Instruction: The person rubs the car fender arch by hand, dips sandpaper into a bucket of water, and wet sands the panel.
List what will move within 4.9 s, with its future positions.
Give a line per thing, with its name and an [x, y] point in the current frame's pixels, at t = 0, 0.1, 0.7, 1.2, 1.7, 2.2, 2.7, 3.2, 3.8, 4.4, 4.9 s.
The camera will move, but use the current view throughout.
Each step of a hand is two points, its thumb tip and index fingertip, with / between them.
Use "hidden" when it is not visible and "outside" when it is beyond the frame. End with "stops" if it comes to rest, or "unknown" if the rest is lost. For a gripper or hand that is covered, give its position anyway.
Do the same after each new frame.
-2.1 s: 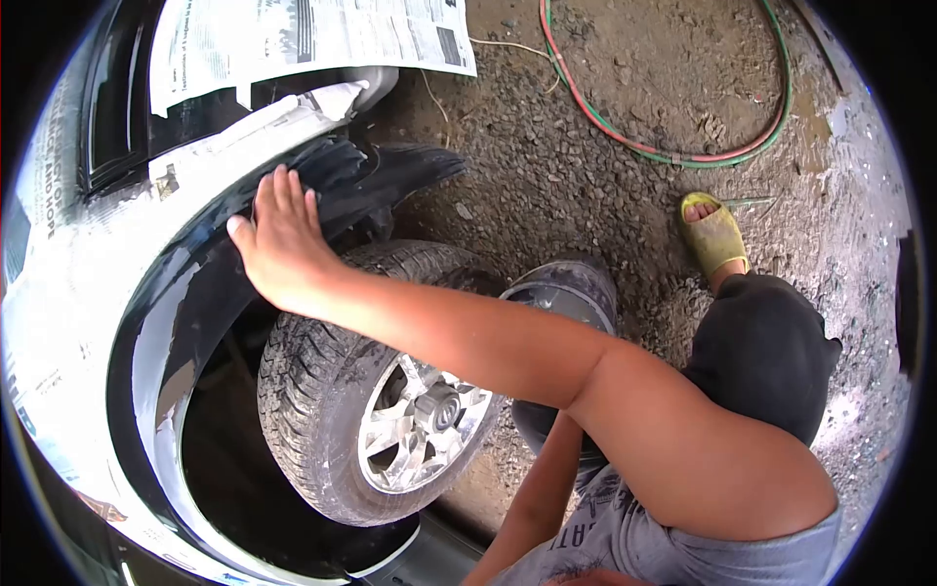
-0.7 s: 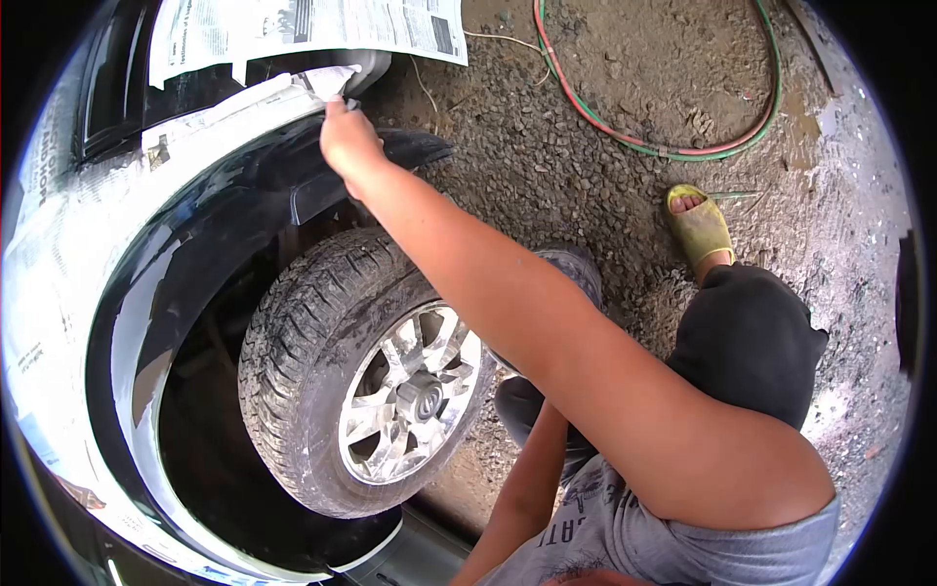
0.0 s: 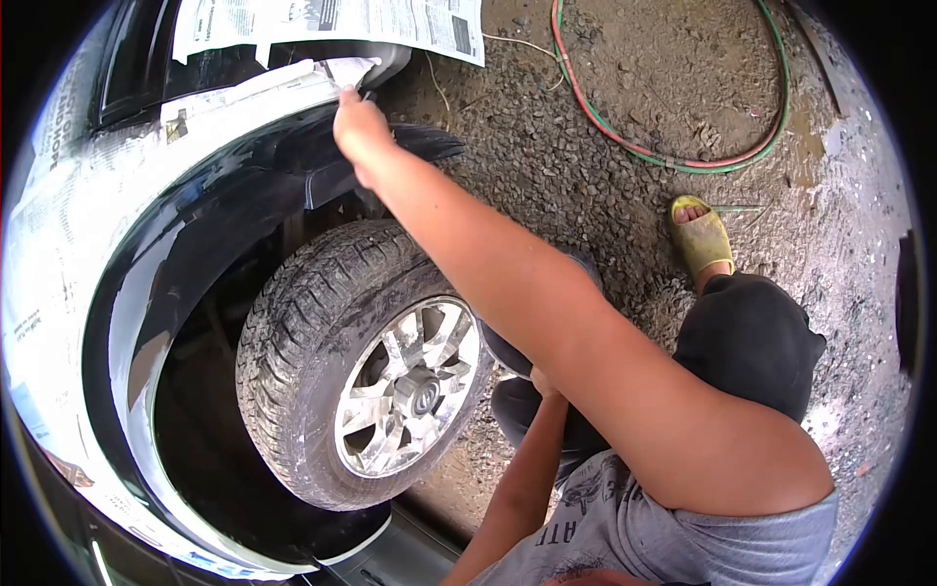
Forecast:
dark gray sandpaper sheet: [366, 100] [379, 122] [455, 252] [498, 330] [490, 160] [420, 110] [323, 143] [328, 144] [365, 121] [324, 127] [333, 133]
right hand: [339, 91]/[345, 118] [315, 109]/[331, 130] [516, 325]/[521, 313] [506, 328]/[500, 311] [484, 158]/[481, 149] [409, 118]/[412, 111] [313, 163]/[329, 131] [320, 170]/[332, 127] [350, 148]/[362, 113] [313, 161]/[321, 117] [327, 161]/[339, 124]

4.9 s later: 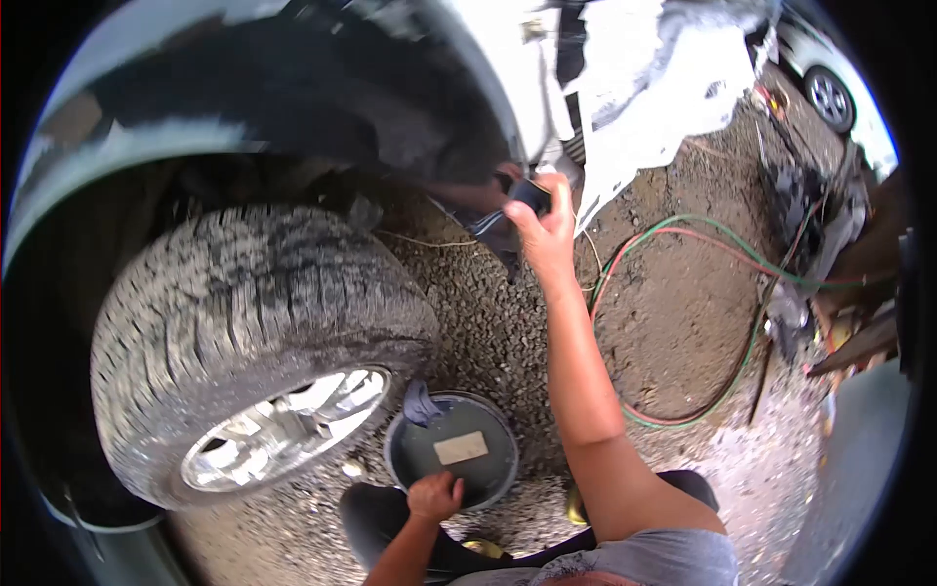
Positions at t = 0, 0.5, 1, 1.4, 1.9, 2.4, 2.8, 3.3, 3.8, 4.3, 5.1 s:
dark gray sandpaper sheet: [529, 198] [529, 209] [523, 204] [524, 206] [524, 190] [518, 183] [537, 199] [540, 194] [544, 189] [548, 183] [530, 170]
right hand: [502, 209]/[533, 196] [514, 217]/[541, 202] [515, 219]/[536, 198] [517, 222]/[534, 201] [526, 198]/[542, 179] [511, 211]/[536, 178] [533, 198]/[536, 182] [536, 188]/[533, 173] [536, 193]/[534, 172] [539, 188]/[541, 163] [523, 98]/[509, 80]

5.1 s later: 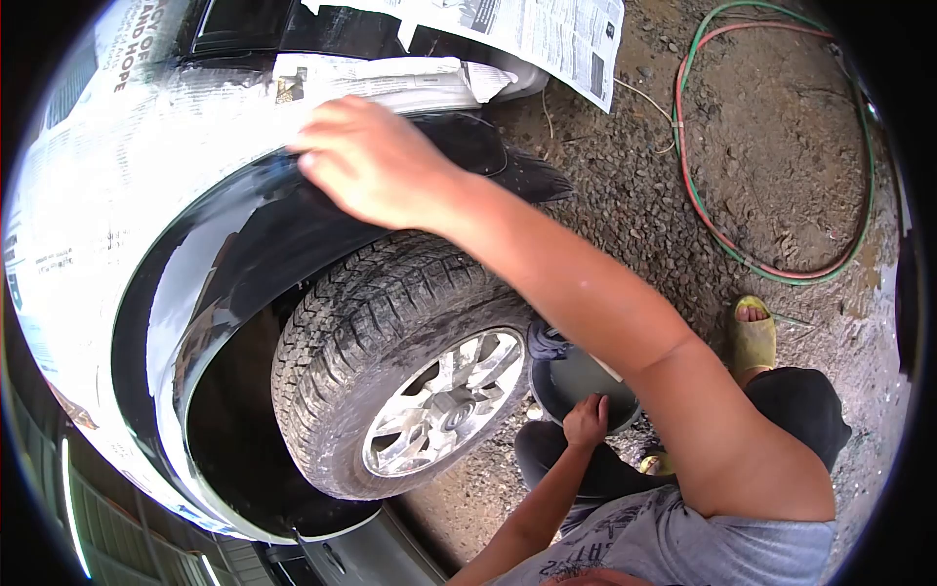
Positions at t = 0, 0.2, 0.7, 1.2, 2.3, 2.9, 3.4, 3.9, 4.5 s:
dark gray sandpaper sheet: [406, 157] [389, 167] [344, 198] hidden [423, 149] [384, 179] [394, 167] [404, 156] [399, 144]
right hand: [306, 166]/[300, 153] [223, 244]/[219, 216] [363, 213]/[351, 180] [413, 182]/[403, 152] [400, 180]/[399, 150] [390, 197]/[387, 163] [401, 190]/[398, 162] [404, 186]/[408, 148] [404, 173]/[404, 141]

